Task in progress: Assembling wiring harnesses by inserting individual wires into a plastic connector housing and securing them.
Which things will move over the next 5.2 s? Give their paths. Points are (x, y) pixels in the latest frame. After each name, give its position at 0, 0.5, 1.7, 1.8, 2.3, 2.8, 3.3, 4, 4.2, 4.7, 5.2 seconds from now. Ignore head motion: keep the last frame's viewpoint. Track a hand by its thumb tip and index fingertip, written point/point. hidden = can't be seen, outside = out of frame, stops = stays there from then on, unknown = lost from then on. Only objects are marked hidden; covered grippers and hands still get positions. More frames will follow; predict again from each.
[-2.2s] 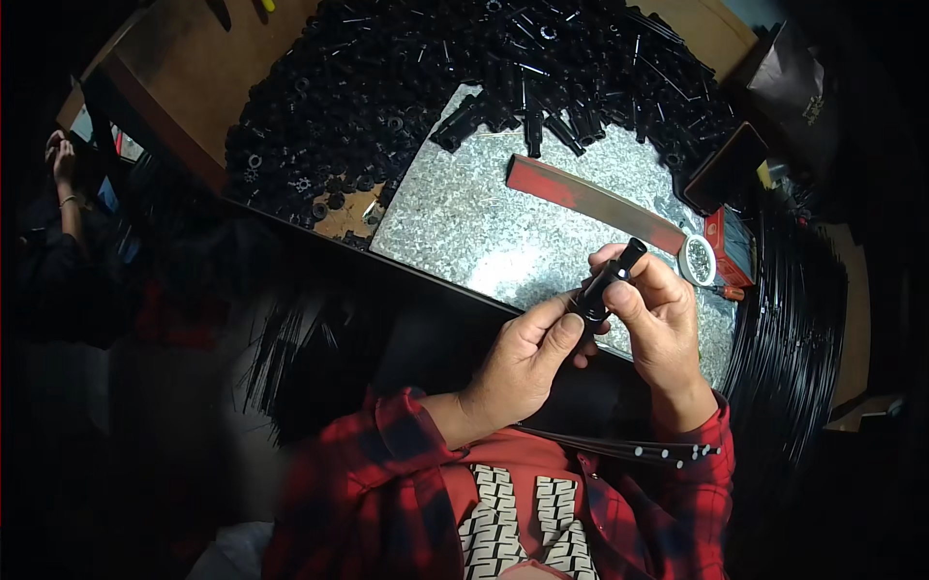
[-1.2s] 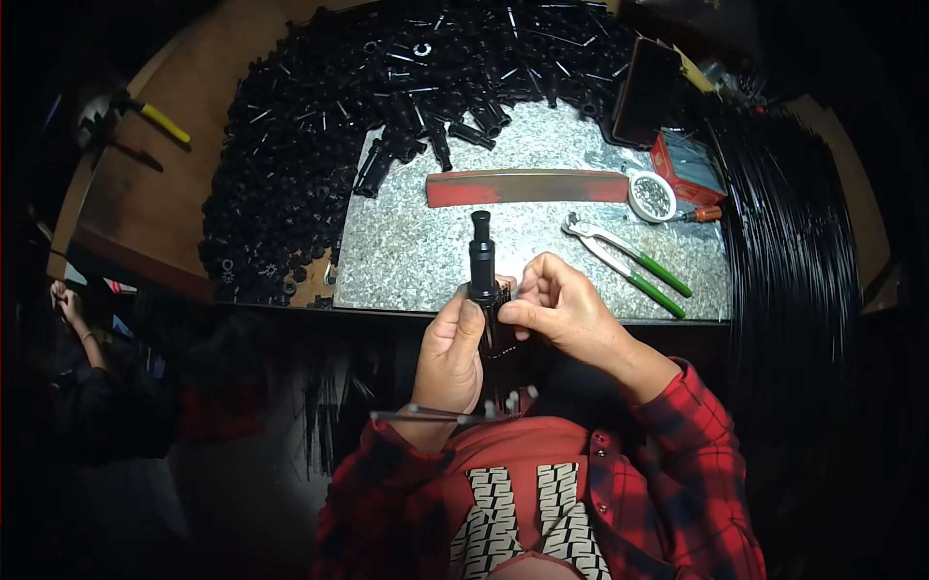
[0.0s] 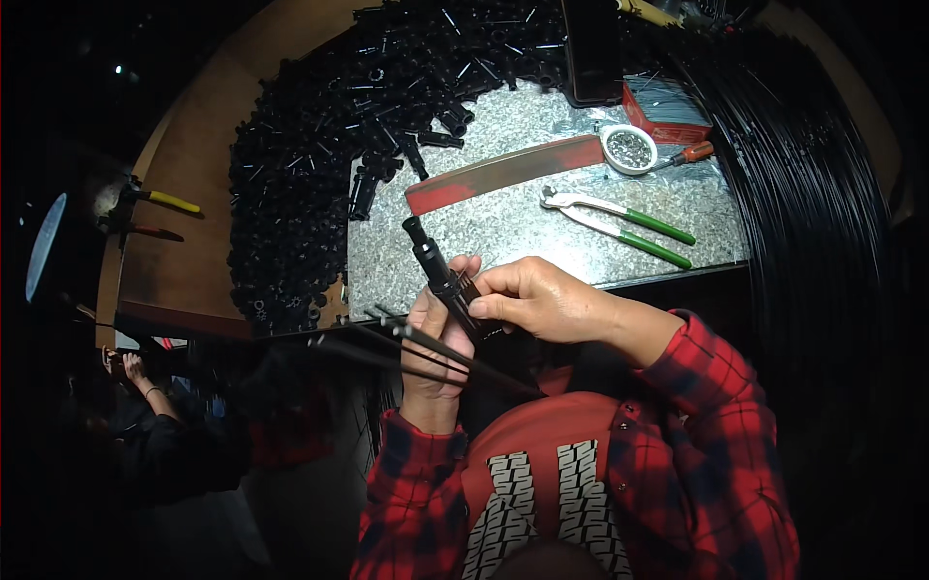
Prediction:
black umbrella rib assembly with plastic hub: (451, 297) (446, 303) (377, 310) (374, 313) (375, 323) (381, 310) (370, 331) (373, 346) (374, 350) stops
left hand: (438, 291)/(459, 264) (435, 296)/(460, 262) (369, 321)/(370, 300) (379, 313)/(364, 301) (374, 333)/(357, 301) (390, 314)/(351, 284) (388, 322)/(368, 308) (395, 333)/(372, 325) stops
right hand: (473, 308)/(483, 323) (466, 313)/(480, 317) (399, 329)/(416, 318) (400, 331)/(417, 322) (405, 339)/(424, 330) (401, 317)/(425, 317) (405, 334)/(418, 328) (403, 349)/(413, 326) (401, 351)/(402, 324) (404, 355)/(407, 357) (405, 365)/(399, 358)

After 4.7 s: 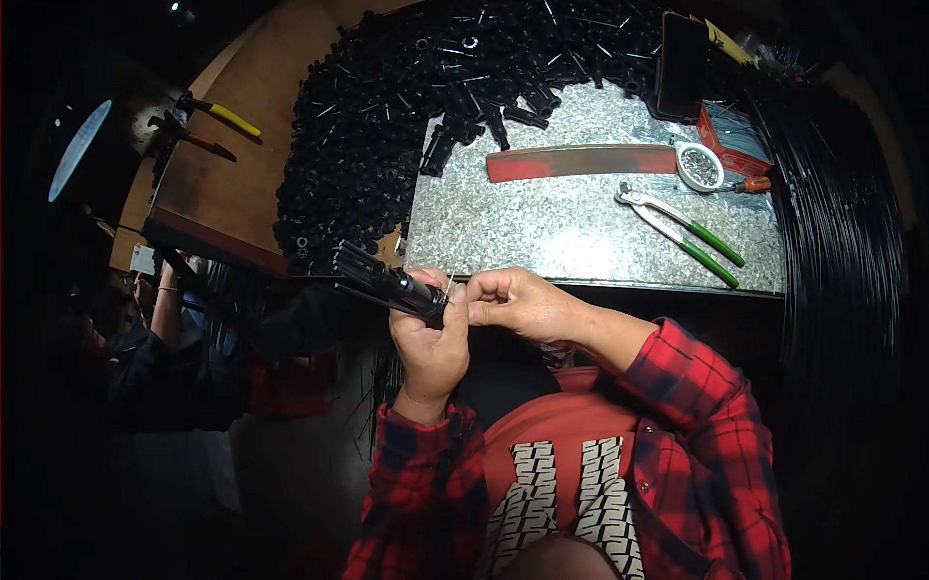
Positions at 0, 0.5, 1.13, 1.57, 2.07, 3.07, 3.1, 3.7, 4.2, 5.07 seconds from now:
black umbrella rib assembly with plastic hub: (431, 304) (432, 305) (441, 311) (438, 314) (408, 316) (391, 319) (389, 320) (424, 324) (466, 315) (473, 319)
green-handled pincers: (676, 229) (676, 229) (676, 229) (676, 229) (676, 229) (676, 229) (676, 229) (676, 229) (671, 224) (615, 250)
left hand: (460, 291)/(438, 280) (462, 292)/(438, 280) (475, 303)/(452, 292) (472, 304)/(446, 293) (436, 304)/(409, 292) (418, 315)/(394, 296) (417, 317)/(393, 297) (467, 306)/(456, 306) (513, 311)/(485, 304) (520, 305)/(496, 305)
right hand: (461, 313)/(461, 317) (464, 322)/(455, 315) (463, 317)/(471, 309) (456, 321)/(469, 309) (438, 329)/(439, 322) (419, 326)/(426, 326) (418, 328)/(426, 327) (508, 323)/(503, 297) (676, 258)/(691, 232) (665, 250)/(681, 238)

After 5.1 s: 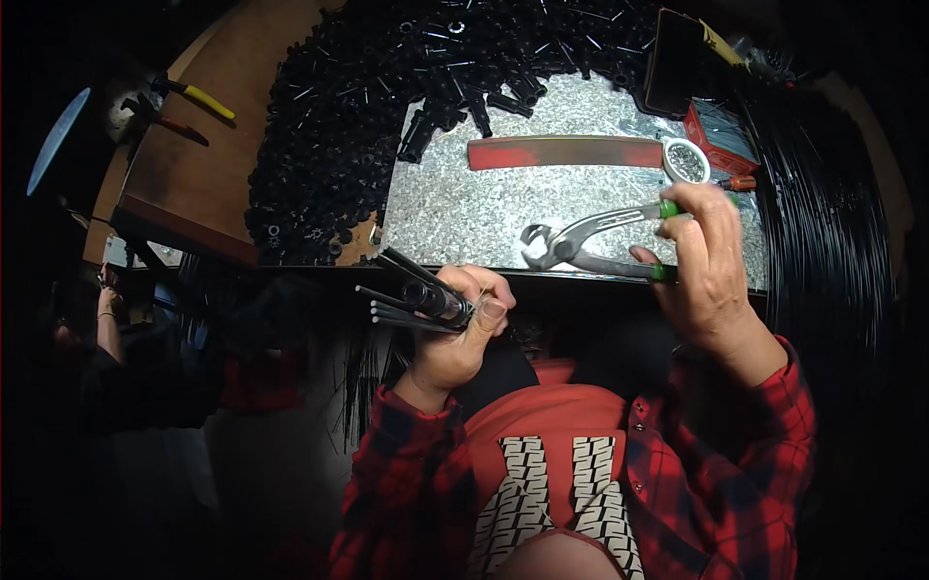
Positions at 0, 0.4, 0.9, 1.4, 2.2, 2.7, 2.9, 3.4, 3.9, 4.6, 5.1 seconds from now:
black umbrella rib assembly with plastic hub: (454, 312) (460, 304) (473, 307) (467, 297) (467, 296) (471, 293) (468, 294) (458, 296) (495, 298) (465, 266) (442, 306)
green-handled pincers: (602, 244) (584, 254) (575, 334) (564, 344) (568, 343) (569, 323) (565, 313) (577, 309) (591, 315) (655, 236) (571, 300)
left hand: (504, 298)/(479, 298) (529, 334)/(470, 259) (517, 364)/(501, 284) (514, 341)/(500, 286) (504, 348)/(512, 294) (523, 347)/(505, 268) (528, 344)/(498, 265) (499, 340)/(478, 260) (553, 344)/(513, 283) (503, 285)/(485, 284) (466, 357)/(463, 283)
right hand: (653, 245)/(672, 234) (614, 253)/(616, 227) (616, 349)/(608, 333) (609, 370)/(594, 339) (600, 393)/(595, 388) (608, 369)/(594, 360) (597, 346)/(595, 326) (622, 331)/(629, 304) (641, 314)/(656, 296) (645, 303)/(647, 282) (623, 300)/(634, 283)

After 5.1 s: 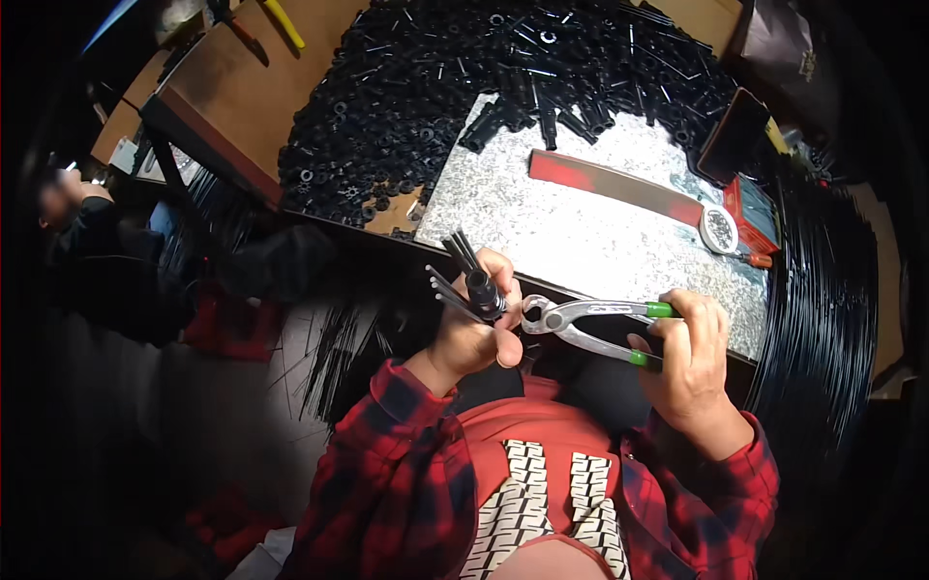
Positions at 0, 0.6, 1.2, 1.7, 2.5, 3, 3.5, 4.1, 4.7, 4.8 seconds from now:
black umbrella rib assembly with plastic hub: (486, 302) (502, 299) (505, 308) (517, 312) (526, 355) (520, 332) (522, 317) (538, 331) (507, 315) (470, 309)
green-handled pincers: (598, 326) (598, 324) (623, 329) (616, 335) (598, 405) (615, 368) (610, 358) (608, 362) (570, 356) (540, 345)
left hand: (509, 358)/(505, 284) (531, 336)/(512, 290) (537, 355)/(523, 308) (563, 365)/(528, 310) (535, 424)/(541, 340) (548, 401)/(560, 321) (547, 395)/(567, 313) (571, 399)/(576, 335) (556, 352)/(542, 315) (514, 327)/(505, 306)
right hand: (644, 338)/(663, 325) (643, 337)/(669, 346) (671, 332)/(691, 334) (674, 338)/(692, 344) (636, 455)/(626, 436) (649, 408)/(672, 371) (652, 394)/(676, 366) (659, 391)/(647, 334) (591, 388)/(599, 374) (563, 378)/(577, 369)

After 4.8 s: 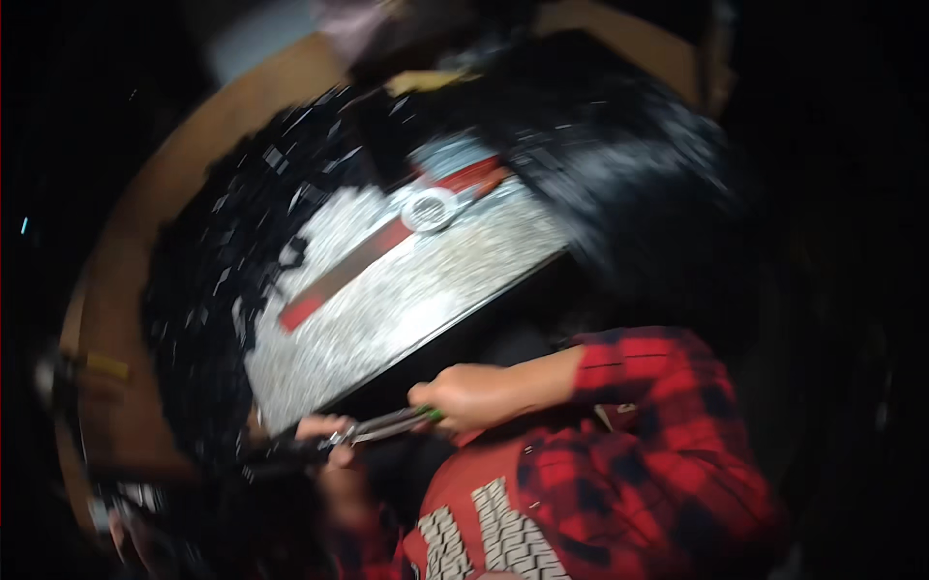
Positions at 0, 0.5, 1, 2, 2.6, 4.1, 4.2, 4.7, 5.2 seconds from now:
black umbrella rib assembly with plastic hub: (308, 451) (301, 471) (326, 536) (340, 453) (352, 432) (359, 427) (357, 424) (361, 423) (365, 418)
green-handled pincers: (386, 426) (379, 395) (373, 438) (421, 195) (402, 208) (350, 296) (344, 316) (353, 397) (354, 397)
left hand: (335, 439)/(334, 428) (339, 476)/(324, 420) (369, 526)/(328, 461) (374, 445)/(336, 404) (399, 429)/(358, 394) (408, 424)/(360, 376) (406, 424)/(345, 374) (412, 423)/(354, 382) (400, 426)/(360, 381)
right hand: (423, 431)/(433, 414) (424, 406)/(426, 395) (424, 451)/(422, 446) (464, 199)/(463, 196) (441, 202)/(448, 198) (368, 352)/(378, 362) (365, 370)/(373, 375) (377, 415)/(370, 412) (381, 416)/(364, 411)

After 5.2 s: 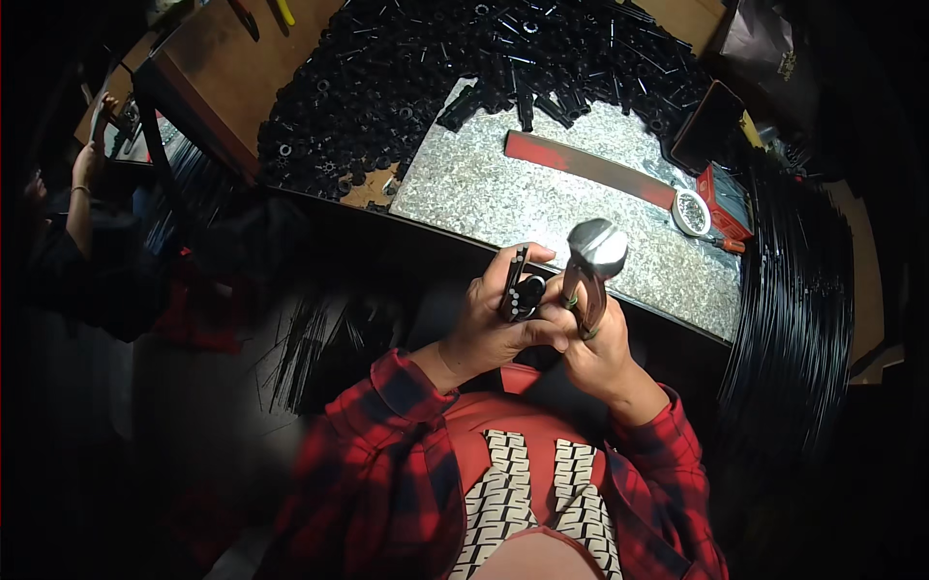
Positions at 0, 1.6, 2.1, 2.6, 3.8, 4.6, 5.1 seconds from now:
black umbrella rib assembly with plastic hub: (524, 297) (475, 290) (473, 286) (468, 303) (489, 305) (580, 327) (667, 285)
green-handled pincers: (586, 287) (554, 314) (551, 320) (556, 335) (626, 250) (626, 250) hidden
left hand: (563, 341)/(545, 263) (524, 337)/(522, 283) (531, 334)/(516, 277) (522, 344)/(508, 299) (297, 224)/(382, 206) (669, 245)/(658, 159) (675, 252)/(669, 245)
right hand: (546, 312)/(544, 296) (601, 324)/(586, 287) (604, 352)/(578, 291) (605, 358)/(575, 317) (568, 388)/(588, 280) (524, 361)/(533, 360) (642, 295)/(648, 280)

